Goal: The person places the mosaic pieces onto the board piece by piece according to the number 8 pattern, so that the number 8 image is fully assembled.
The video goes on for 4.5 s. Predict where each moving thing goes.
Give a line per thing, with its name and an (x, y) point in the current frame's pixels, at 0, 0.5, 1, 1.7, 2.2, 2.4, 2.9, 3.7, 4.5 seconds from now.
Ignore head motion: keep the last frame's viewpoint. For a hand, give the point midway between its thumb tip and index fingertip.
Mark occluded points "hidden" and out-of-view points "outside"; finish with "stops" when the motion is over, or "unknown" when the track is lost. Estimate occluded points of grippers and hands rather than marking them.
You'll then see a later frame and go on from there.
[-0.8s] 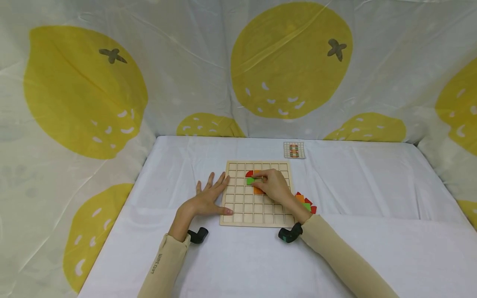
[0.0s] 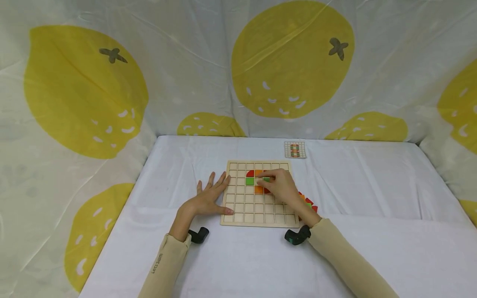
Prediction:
red quarter-circle tile: (309, 201) (309, 201) (309, 201) (309, 200) (309, 197) (308, 196) (309, 188) (300, 186) (252, 189)
right hand: (252, 180) (280, 184) (299, 190) (303, 196) (304, 192) (303, 196) (306, 191) (297, 189) (248, 191)

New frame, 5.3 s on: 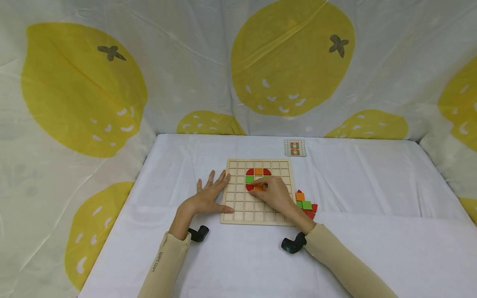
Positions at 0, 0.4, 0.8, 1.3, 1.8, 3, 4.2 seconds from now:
right hand: (245, 189) (246, 188) (254, 186) (293, 187) (301, 193) (298, 189) (296, 185)

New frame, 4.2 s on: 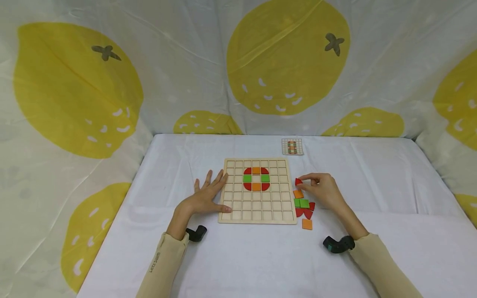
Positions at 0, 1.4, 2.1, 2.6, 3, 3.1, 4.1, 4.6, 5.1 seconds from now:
red quarter-circle tile: (298, 182) (266, 195) stops
orange square tile: (298, 195) (298, 195) (298, 195) (298, 195) (298, 195) (298, 194) (299, 189) (300, 188) (281, 191)
right hand: (293, 184) (261, 197) (273, 192) (300, 196) (299, 194) (299, 194) (299, 190) (300, 190) (279, 193)

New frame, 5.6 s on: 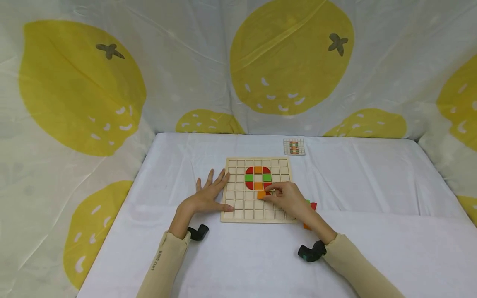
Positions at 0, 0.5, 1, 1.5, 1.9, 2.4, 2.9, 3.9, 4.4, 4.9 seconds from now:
right hand: (258, 196) (256, 196) (255, 196) (276, 193) (296, 196) (307, 202) (310, 201) (310, 203) (309, 203) (311, 199)

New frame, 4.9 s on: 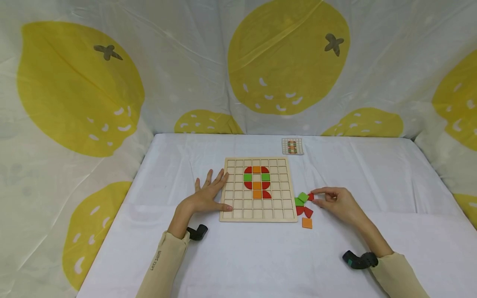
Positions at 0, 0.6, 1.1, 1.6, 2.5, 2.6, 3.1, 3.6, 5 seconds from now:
red quarter-circle tile: (311, 197) (294, 189) (256, 193) (250, 194) stops
right hand: (309, 199) (292, 190) (252, 194) (246, 194) (246, 195) (249, 195) (290, 195) (301, 196) (299, 193)

